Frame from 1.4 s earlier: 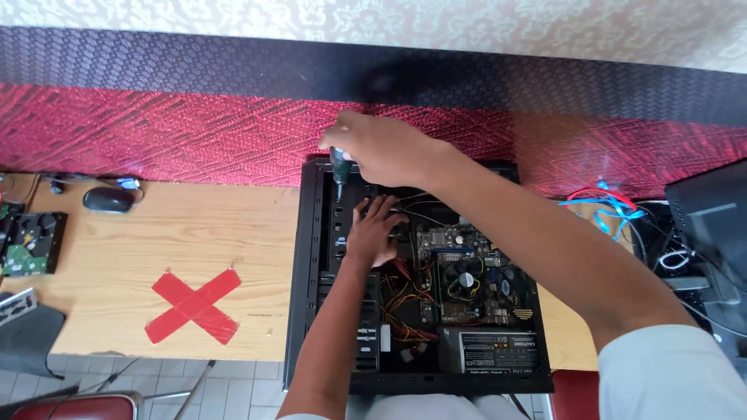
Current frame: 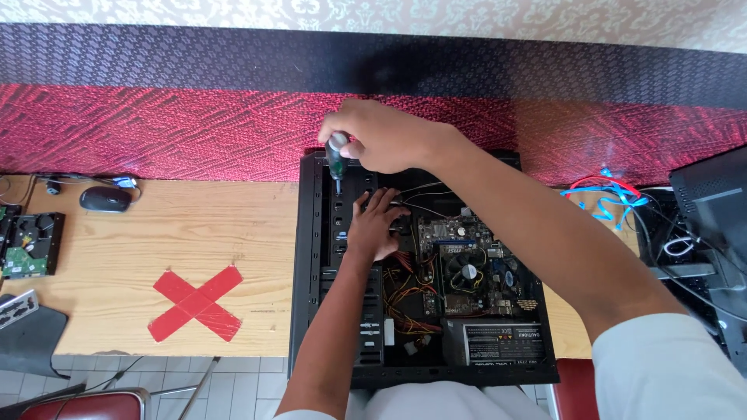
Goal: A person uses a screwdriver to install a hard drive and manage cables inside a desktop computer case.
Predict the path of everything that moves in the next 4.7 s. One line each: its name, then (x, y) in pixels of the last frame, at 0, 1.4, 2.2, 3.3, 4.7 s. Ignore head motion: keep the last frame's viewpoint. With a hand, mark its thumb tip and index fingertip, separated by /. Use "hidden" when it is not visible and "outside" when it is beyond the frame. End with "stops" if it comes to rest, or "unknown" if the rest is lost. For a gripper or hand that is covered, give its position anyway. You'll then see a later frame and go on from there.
right hand: (350, 151)/(331, 145) (327, 143)/(324, 117) (341, 143)/(324, 115) (335, 150)/(336, 130) (329, 157)/(350, 133)

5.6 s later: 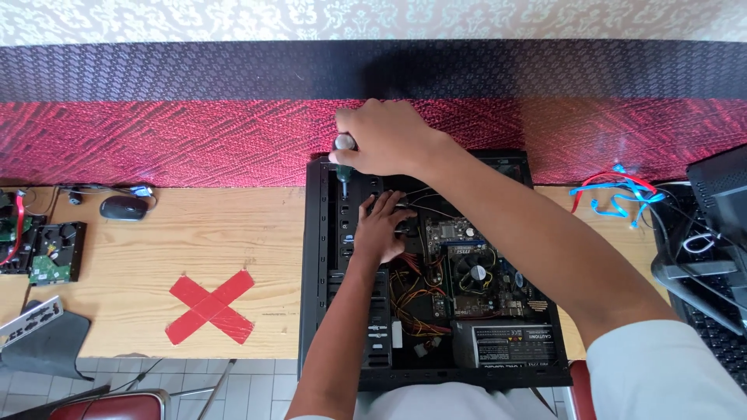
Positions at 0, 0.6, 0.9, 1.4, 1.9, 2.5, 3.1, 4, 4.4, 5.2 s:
right hand: (337, 157)/(344, 137) (354, 152)/(334, 131) (338, 159)/(334, 142) (349, 149)/(332, 137) (342, 142)/(334, 125) (354, 151)/(327, 134) (334, 147)/(339, 124) (339, 145)/(331, 130) (332, 146)/(328, 127) (336, 162)/(332, 143)

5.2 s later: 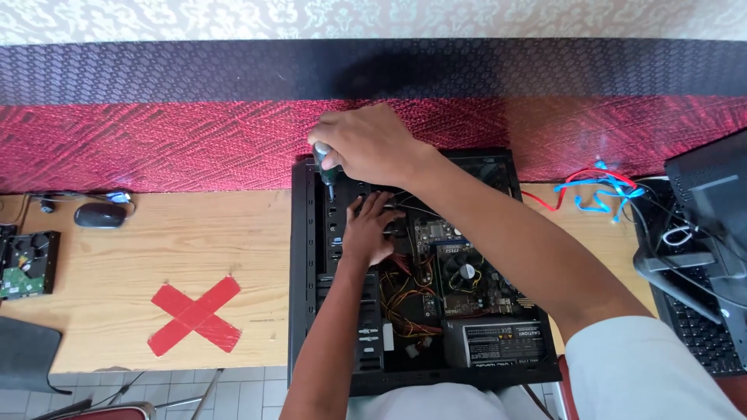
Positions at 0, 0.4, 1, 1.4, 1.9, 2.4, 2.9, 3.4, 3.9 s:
green-handled screwdriver: (328, 174) (328, 177) (323, 180) (316, 166) (310, 163) (315, 161) (323, 160) (322, 153) (375, 178)
left hand: (391, 238)/(403, 215) (391, 238)/(402, 215) (390, 238)/(401, 215) (389, 230)/(395, 195) (389, 204)/(388, 196) (399, 201)/(396, 194) (403, 198)/(399, 192) (402, 201)/(395, 196) (402, 198)/(392, 193)
right hand: (322, 163)/(317, 145) (322, 169)/(310, 153) (312, 180)/(309, 152) (299, 178)/(290, 164) (295, 175)/(285, 167) (296, 176)/(294, 165) (286, 157)/(308, 175) (287, 132)/(304, 172) (340, 184)/(350, 174)

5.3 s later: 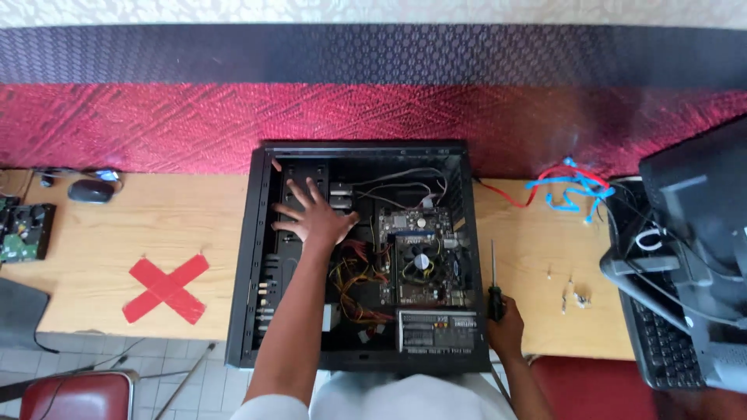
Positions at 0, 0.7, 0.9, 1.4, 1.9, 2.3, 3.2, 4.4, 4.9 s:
left hand: (362, 216)/(307, 180) (357, 192)/(312, 181) (353, 201)/(311, 185) (318, 235)/(307, 218) (326, 240)/(314, 213) (341, 231)/(308, 209) (355, 191)/(306, 181) (311, 237)/(305, 217) (312, 237)/(306, 219)
right hand: (489, 316)/(498, 295) (486, 309)/(499, 299) (487, 306)/(498, 297) (486, 306)/(498, 299) (486, 296)/(490, 287) (488, 294)/(492, 281) (480, 293)/(485, 280) (556, 289)/(555, 285) (559, 291)/(561, 282)

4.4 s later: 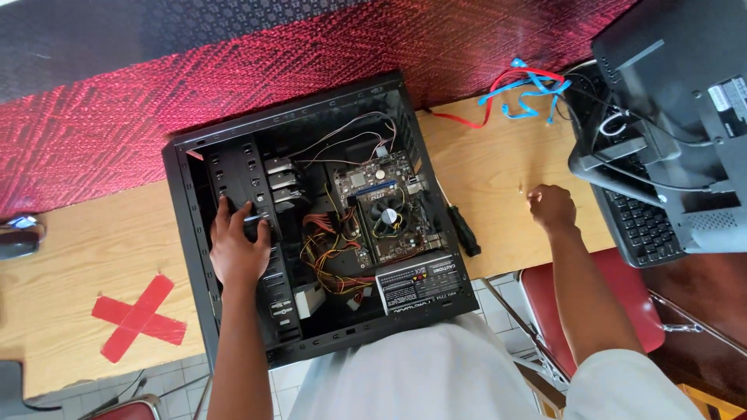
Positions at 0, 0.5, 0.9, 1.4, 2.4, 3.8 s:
left hand: (264, 224)/(250, 205) (264, 225)/(251, 207) (263, 224)/(251, 207) (259, 226)/(252, 208) (243, 227)/(247, 212) (247, 222)/(246, 210)
right hand: (532, 199)/(529, 196) (534, 201)/(535, 191) (578, 206)/(577, 198) (559, 205)/(558, 205) (555, 195)/(564, 191) (467, 175)/(477, 158)

